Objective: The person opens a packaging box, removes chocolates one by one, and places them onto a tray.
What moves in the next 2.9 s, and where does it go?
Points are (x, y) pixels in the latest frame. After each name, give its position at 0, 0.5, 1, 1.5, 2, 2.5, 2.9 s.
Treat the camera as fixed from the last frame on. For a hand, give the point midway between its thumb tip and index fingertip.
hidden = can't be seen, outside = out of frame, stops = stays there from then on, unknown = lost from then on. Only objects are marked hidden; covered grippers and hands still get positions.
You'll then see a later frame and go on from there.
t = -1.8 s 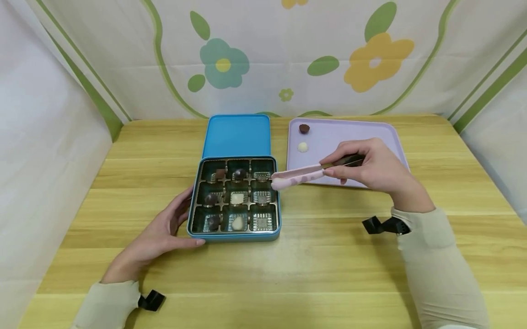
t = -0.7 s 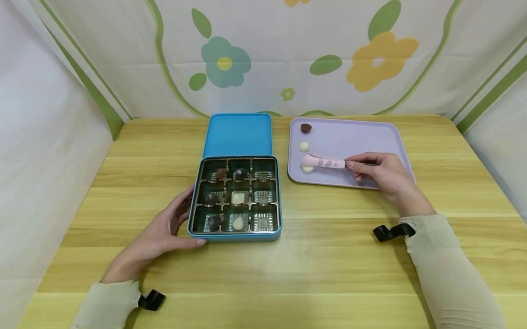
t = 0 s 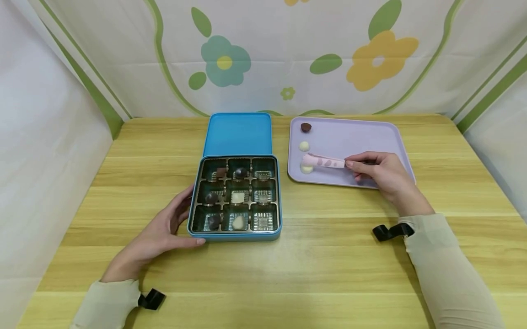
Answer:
pink tongs: (336, 163) (339, 157) (334, 159) (336, 156) (335, 157) (336, 156) (328, 154)

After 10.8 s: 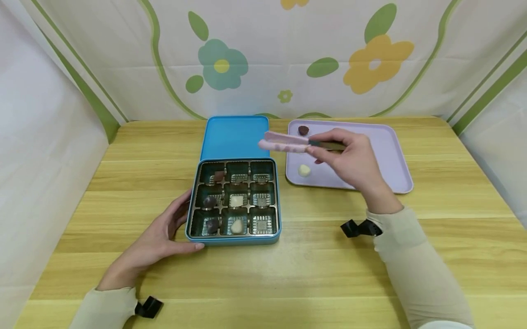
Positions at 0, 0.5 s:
pink tongs: (300, 144) (264, 185)
right hand: (310, 145) (271, 185)

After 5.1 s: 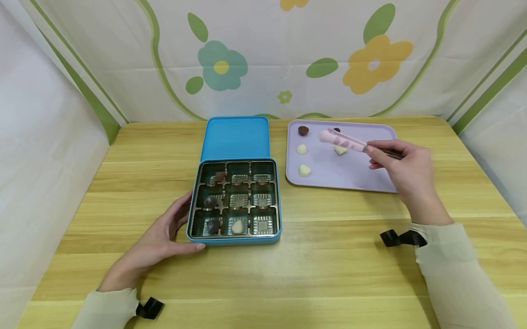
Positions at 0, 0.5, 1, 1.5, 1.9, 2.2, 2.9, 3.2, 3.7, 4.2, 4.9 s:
pink tongs: (357, 144) (293, 179) (267, 208) (252, 212) (253, 208) (249, 213) (250, 211) (248, 214) (255, 202) (246, 216) (268, 198)
white teardrop chocolate: (237, 227) (237, 227) (237, 227) (237, 227) (237, 227) (237, 227) (237, 227) (237, 227) (237, 227) (237, 222) (237, 216)
right hand: (369, 146) (307, 180) (277, 208) (255, 214) (259, 208) (254, 213) (253, 211) (251, 213) (262, 202) (249, 217) (279, 196)

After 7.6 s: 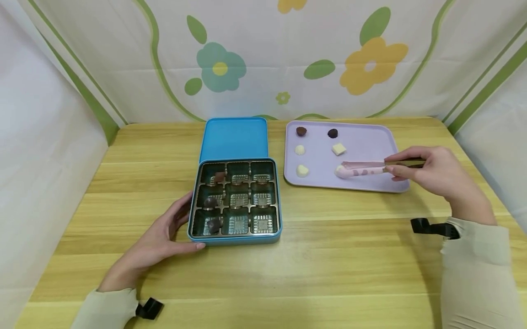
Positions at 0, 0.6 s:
pink tongs: (375, 168) (326, 154)
right hand: (390, 163) (340, 154)

